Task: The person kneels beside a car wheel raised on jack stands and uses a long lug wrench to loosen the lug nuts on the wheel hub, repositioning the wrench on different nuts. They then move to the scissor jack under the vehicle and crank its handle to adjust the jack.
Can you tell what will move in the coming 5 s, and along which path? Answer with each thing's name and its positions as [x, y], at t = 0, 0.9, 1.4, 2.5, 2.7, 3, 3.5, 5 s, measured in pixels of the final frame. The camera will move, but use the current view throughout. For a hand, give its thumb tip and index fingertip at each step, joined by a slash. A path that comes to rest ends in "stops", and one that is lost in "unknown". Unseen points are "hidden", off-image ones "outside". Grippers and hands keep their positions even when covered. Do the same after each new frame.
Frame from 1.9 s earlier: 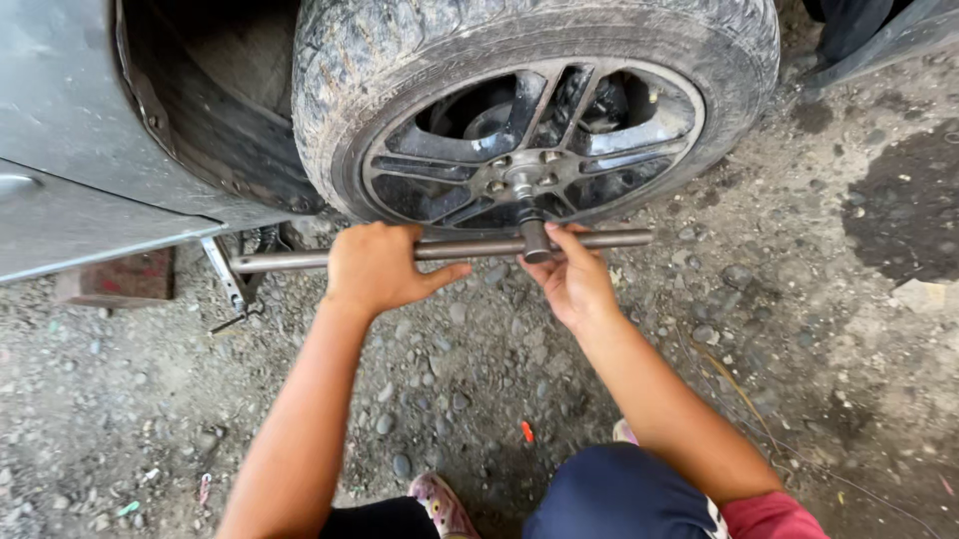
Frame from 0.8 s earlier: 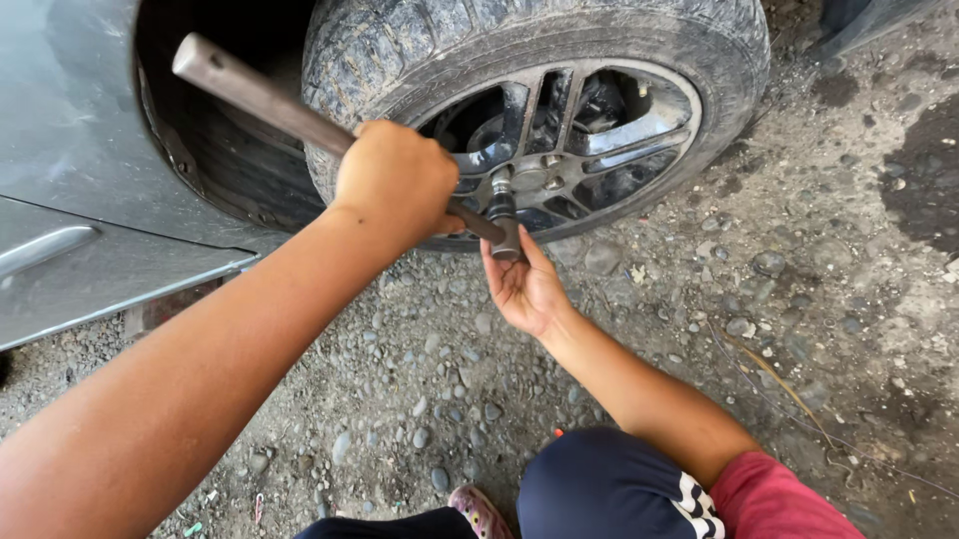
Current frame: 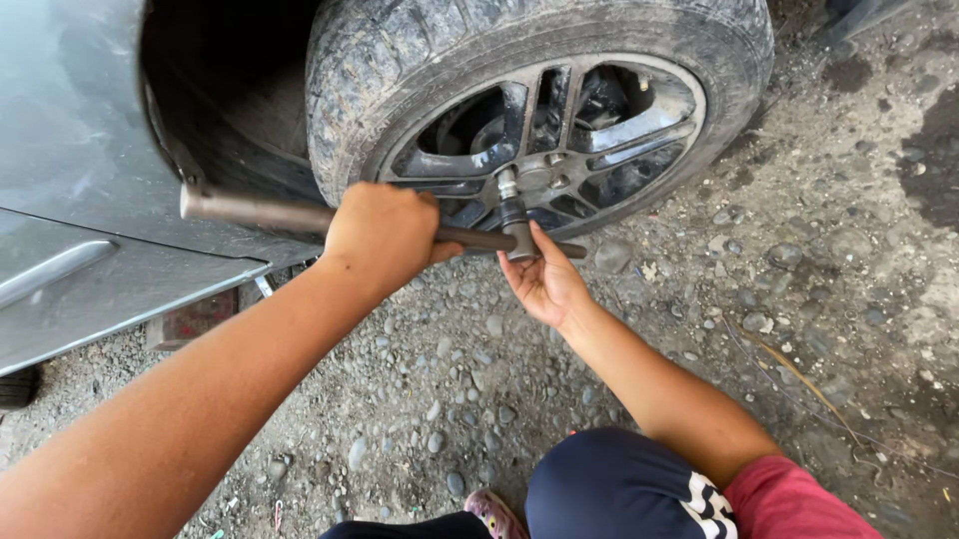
long steel T-bar lug wrench: [405, 228] [427, 244] [535, 240] [560, 222] [573, 204] [584, 180] [494, 200] [586, 201]
left hand: [459, 256]/[411, 229] [462, 253]/[402, 245] [506, 276]/[500, 273] [550, 263]/[543, 263] [573, 249]/[570, 249] [588, 236]/[576, 229] [620, 215]/[616, 196] [700, 196]/[638, 86]
right hand: [533, 222]/[519, 232] [569, 195]/[553, 214] [612, 159]/[605, 163] [599, 117]/[593, 120] [570, 126]/[562, 125] [599, 32]/[593, 52] [382, 178]/[395, 162] [438, 296]/[444, 281]

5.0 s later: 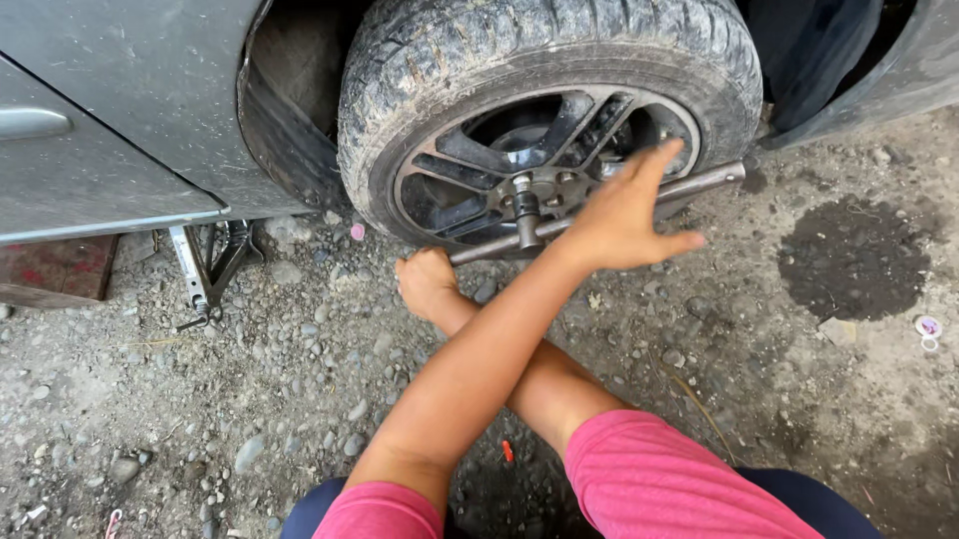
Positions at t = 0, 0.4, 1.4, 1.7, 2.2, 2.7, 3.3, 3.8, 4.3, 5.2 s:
long steel T-bar lug wrench: [562, 228] [561, 203] [522, 231] [564, 230] [506, 212] [542, 243] [570, 222] [504, 226] [561, 228] [568, 233]
left hand: [699, 234]/[673, 133] [659, 140]/[624, 176] [375, 186]/[427, 207] [412, 251]/[451, 245] [553, 264]/[571, 298] [377, 279]/[384, 290] [732, 209]/[698, 161] [378, 158]/[436, 189] [407, 270]/[432, 261] [703, 238]/[659, 142]
right hand: [399, 285]/[408, 271] [450, 294]/[468, 274] [677, 247]/[643, 230] [753, 174]/[721, 176] [435, 157]/[447, 129] [366, 268]/[369, 249] [423, 301]/[437, 272] [569, 263]/[541, 251] [792, 128]/[745, 145] [406, 289]/[405, 276]

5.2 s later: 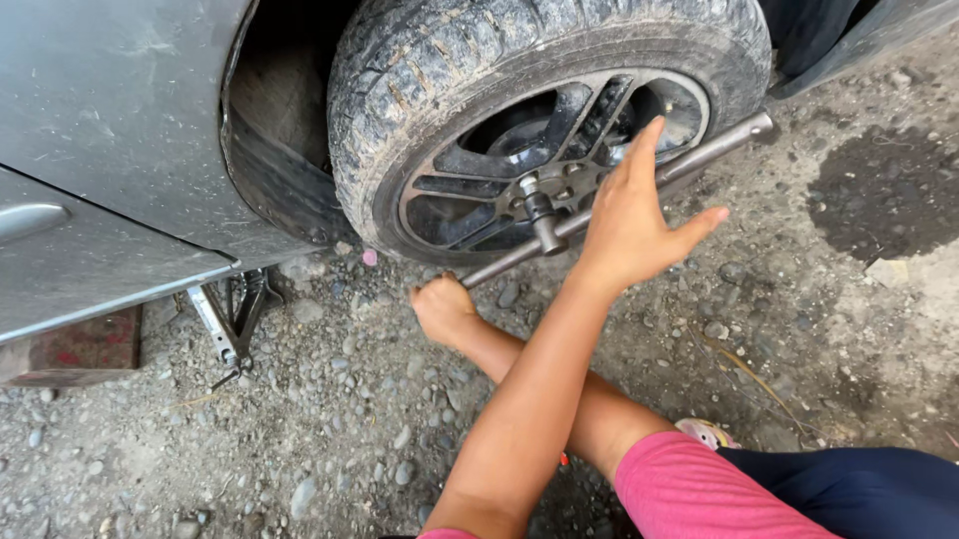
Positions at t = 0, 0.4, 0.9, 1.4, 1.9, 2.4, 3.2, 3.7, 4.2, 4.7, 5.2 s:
long steel T-bar lug wrench: [577, 223] [527, 232] [579, 220] [530, 243] [586, 221] [520, 244] [556, 240] [554, 189] [538, 240] [521, 242] [582, 219]
left hand: [725, 206]/[658, 114] [475, 158]/[493, 184] [434, 278]/[476, 261] [289, 224]/[300, 205] [744, 195]/[694, 131] [389, 220]/[425, 229] [419, 196]/[403, 167] [601, 144]/[581, 153] [400, 240]/[441, 233] [291, 252]/[293, 231] [735, 199]/[649, 116]
right hand: [423, 309]/[420, 297] [522, 231]/[528, 226] [718, 130]/[684, 143] [384, 269]/[395, 249] [436, 313]/[453, 289] [665, 267]/[626, 228] [372, 291]/[387, 260] [473, 270]/[481, 243] [717, 212]/[670, 200] [392, 253]/[403, 225] [450, 314]/[462, 266]

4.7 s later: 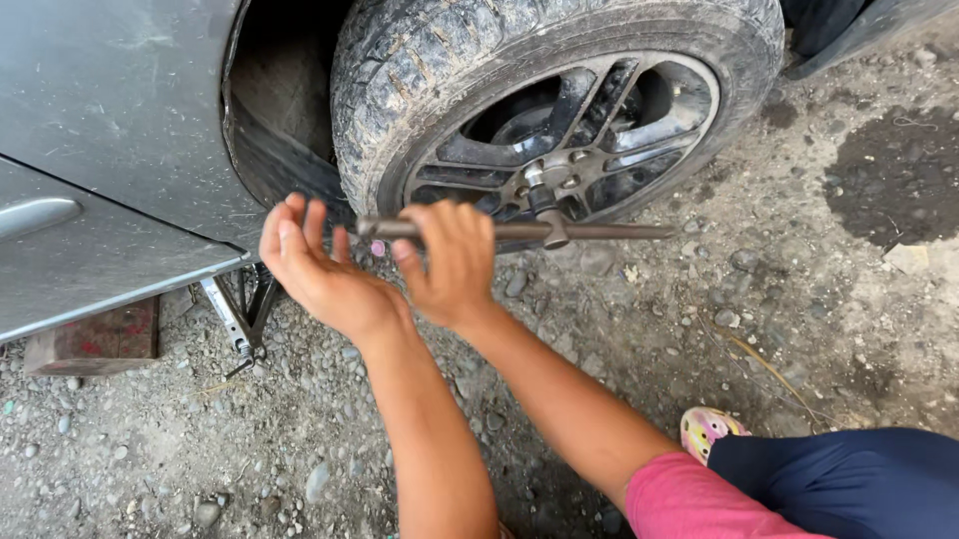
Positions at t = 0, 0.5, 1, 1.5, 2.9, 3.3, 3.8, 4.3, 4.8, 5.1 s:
long steel T-bar lug wrench: [524, 231] [588, 206] [532, 221] [573, 191] [561, 230] [533, 200] [588, 224] [545, 251] [558, 267] [568, 277]
chrome lug nut: hidden hidden hidden hidden hidden hidden hidden [531, 175] [538, 197] [569, 211]
left hand: [296, 243]/[297, 222] [744, 183]/[655, 99] [497, 168]/[500, 173] [418, 260]/[444, 249] [399, 246]/[421, 243] [330, 222]/[317, 208] [736, 201]/[670, 118] [530, 203]/[536, 202] [406, 278]/[441, 279] [435, 262]/[472, 272]
right hand: [396, 243]/[406, 215] [456, 304]/[469, 256] [606, 242]/[560, 223] [607, 148]/[591, 129] [733, 180]/[699, 175] [514, 199]/[517, 146] [426, 312]/[430, 264] [591, 237]/[578, 226] [693, 224]/[657, 232] [641, 243]/[625, 246]

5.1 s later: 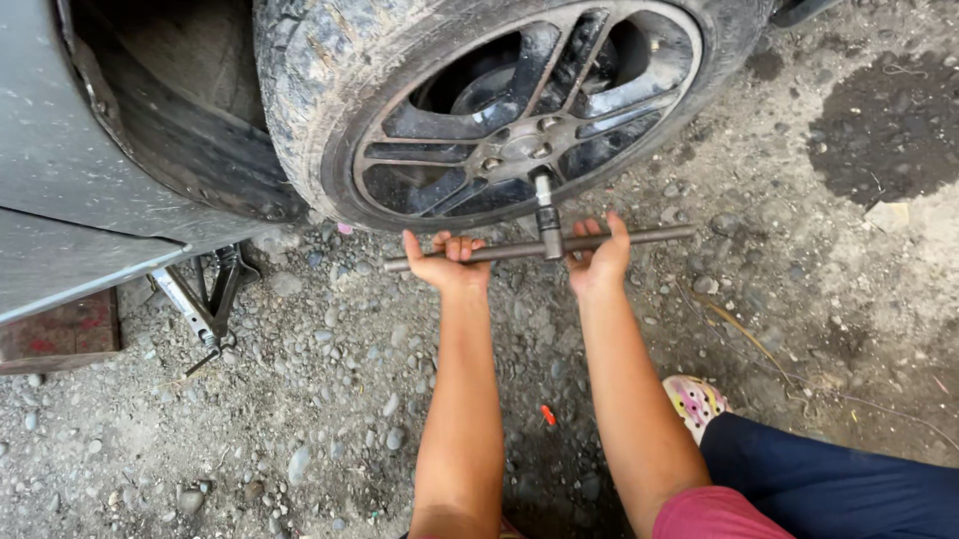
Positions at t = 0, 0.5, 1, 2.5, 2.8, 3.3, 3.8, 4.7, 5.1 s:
long steel T-bar lug wrench: [542, 249] [574, 277] [575, 266] stops
left hand: [400, 238]/[440, 247] [454, 261]/[484, 268] [465, 245]/[471, 245] [489, 161]/[508, 162] [491, 162]/[508, 177] [491, 161]/[509, 176] [486, 164]/[507, 166] stops
right hand: [618, 209]/[601, 212] [640, 235]/[637, 234] [549, 145]/[534, 164] [549, 153]/[535, 163] [548, 150]/[547, 158] [553, 147]/[542, 160] stops

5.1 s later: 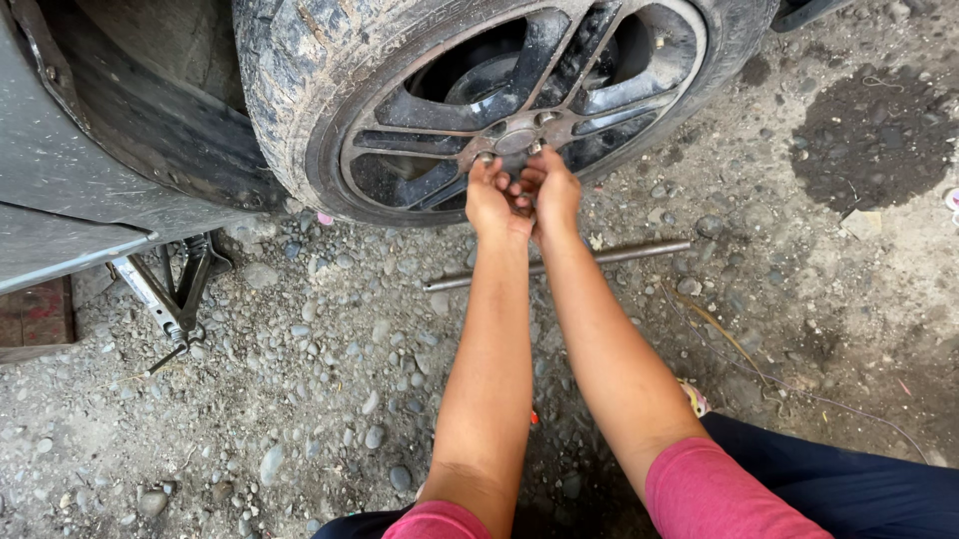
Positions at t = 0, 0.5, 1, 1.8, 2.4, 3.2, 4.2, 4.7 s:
chrome lug nut: [535, 147] [534, 147] [534, 147] [534, 149] [564, 166] hidden hidden hidden
right hand: [545, 141]/[529, 155] [544, 141]/[521, 155] [541, 142]/[525, 155] [534, 142]/[519, 156] [574, 163]/[560, 159] [554, 114]/[545, 134] stops

